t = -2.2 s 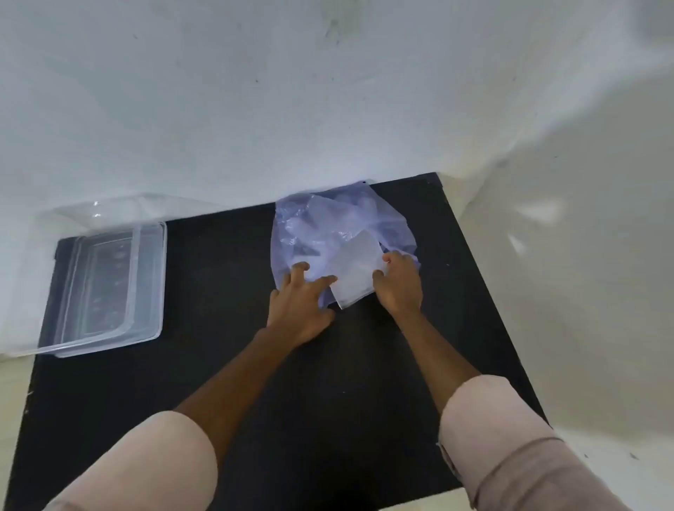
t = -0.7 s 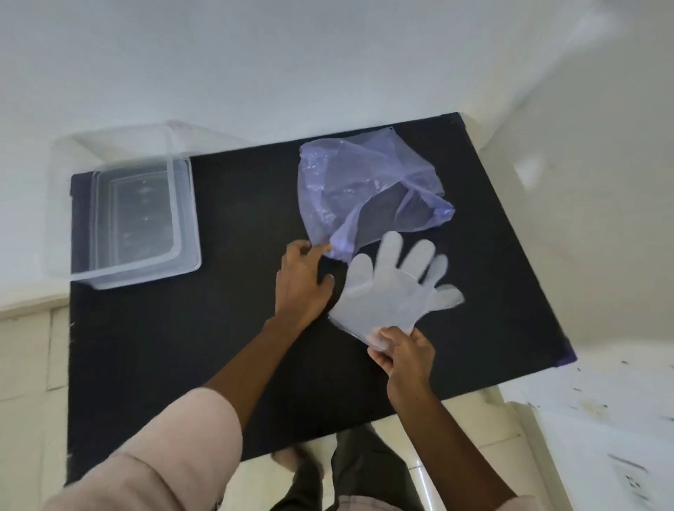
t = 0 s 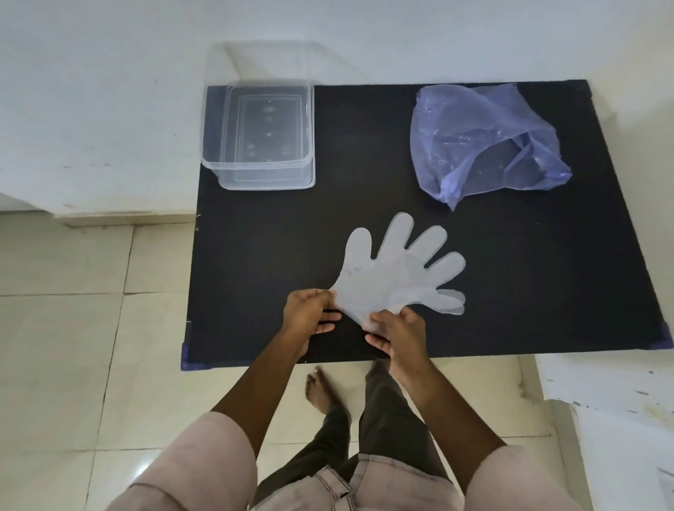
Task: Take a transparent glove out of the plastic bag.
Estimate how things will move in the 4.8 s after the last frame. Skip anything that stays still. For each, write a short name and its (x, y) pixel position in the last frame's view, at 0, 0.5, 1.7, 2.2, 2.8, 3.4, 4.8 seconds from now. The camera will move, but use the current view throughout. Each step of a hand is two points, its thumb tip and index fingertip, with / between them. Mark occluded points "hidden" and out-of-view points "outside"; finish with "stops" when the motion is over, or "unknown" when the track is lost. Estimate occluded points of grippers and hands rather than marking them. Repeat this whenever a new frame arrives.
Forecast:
transparent plastic glove: (392, 278) (378, 278) (384, 279) (383, 277) (381, 272) (374, 281) (451, 241)
transparent plastic glove: (390, 280) (378, 280) (385, 279) (384, 277) (376, 279) (347, 290) (356, 283)
left hand: (332, 293)/(335, 299) (308, 281)/(327, 296) (325, 297)/(329, 301) (325, 296)/(332, 297) (317, 294)/(325, 298) (320, 297)/(319, 279) (411, 198)/(399, 171)
right hand: (373, 314)/(375, 312) (368, 318)/(385, 317) (345, 298)/(338, 304) (331, 297)/(336, 308) (352, 290)/(350, 301) (388, 269)/(393, 279) (457, 180)/(470, 188)

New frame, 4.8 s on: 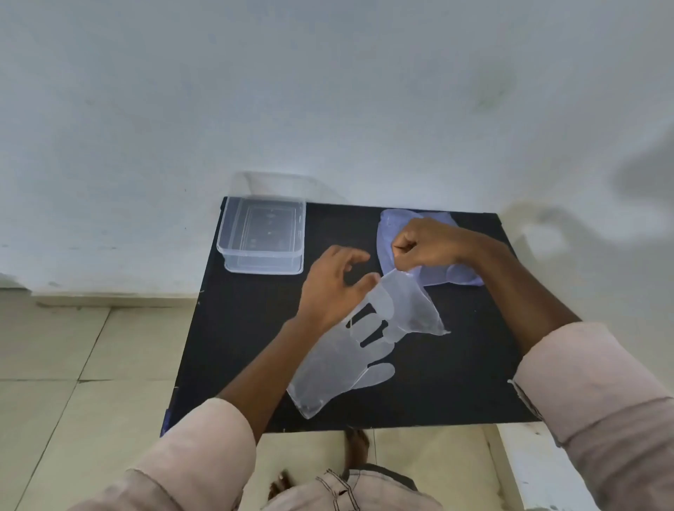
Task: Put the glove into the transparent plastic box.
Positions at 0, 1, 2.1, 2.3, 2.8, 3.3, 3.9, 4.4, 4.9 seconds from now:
transparent plastic glove: (402, 306) (365, 281) (378, 254) (383, 244) (376, 232) (308, 195) (261, 126) (267, 184) (267, 217)
left hand: (375, 275)/(367, 259) (345, 234)/(345, 236) (347, 201)/(351, 207) (354, 192)/(358, 201) (348, 183)/(353, 190) (276, 153)/(281, 156) (231, 110)/(236, 109) (249, 200)/(249, 205) (254, 235)/(253, 236)
right hand: (403, 266)/(410, 270) (410, 253)/(405, 255) (413, 212)/(408, 216) (418, 202)/(411, 207) (407, 192)/(405, 196) (331, 157)/(324, 157) (287, 116)/(283, 122) (280, 200)/(281, 207) (273, 230)/(274, 233)

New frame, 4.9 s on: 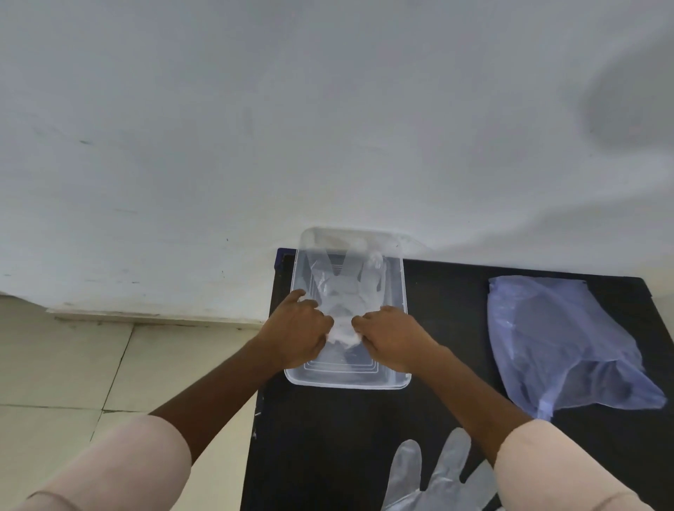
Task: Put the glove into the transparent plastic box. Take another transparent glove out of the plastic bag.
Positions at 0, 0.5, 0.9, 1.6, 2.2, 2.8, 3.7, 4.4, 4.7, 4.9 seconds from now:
transparent plastic glove: (345, 297) (347, 320) (351, 324) (351, 334) stops
left hand: (331, 336)/(326, 327) (317, 364)/(313, 343) (332, 354)/(336, 331) (467, 493)/(477, 485) outside outside outside outside outside/(380, 509) outside
right hand: (362, 333)/(359, 330) (384, 364)/(374, 348) (372, 333)/(358, 318) (491, 494)/(478, 480) outside outside outside outside outside outside

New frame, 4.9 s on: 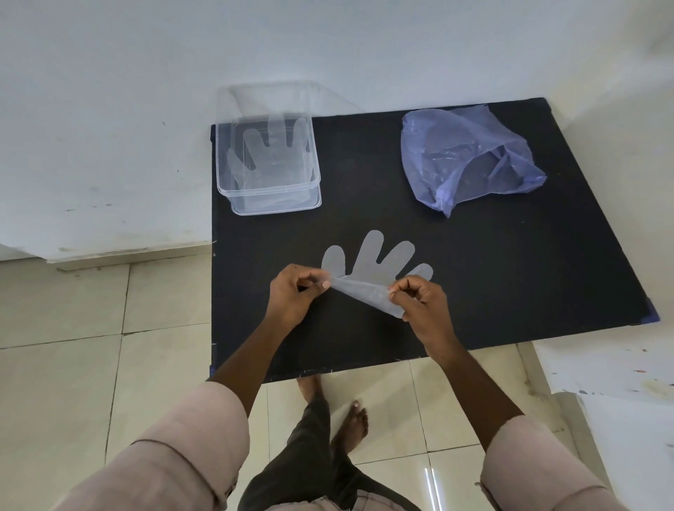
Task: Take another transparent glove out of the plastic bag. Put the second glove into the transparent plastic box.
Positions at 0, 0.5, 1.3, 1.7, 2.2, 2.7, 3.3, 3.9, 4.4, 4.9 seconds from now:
transparent plastic glove: (371, 284) (383, 277) (394, 282) (383, 259) (293, 148) (253, 53) (271, 123) (278, 152) (281, 170) (280, 167)
left hand: (325, 285)/(326, 274) (344, 263)/(347, 261) (371, 221)/(376, 231) (358, 189)/(371, 196) (240, 67)/(255, 72) outside (239, 119)/(250, 130) (262, 172)/(259, 171) (256, 190)/(258, 188) (253, 193)/(256, 187)
right hand: (392, 291)/(391, 293) (419, 268)/(418, 271) (438, 246)/(434, 238) (437, 200)/(418, 205) (312, 60)/(301, 67) outside (281, 121)/(277, 131) (275, 159)/(280, 162) (295, 183)/(293, 185) (284, 177)/(278, 176)

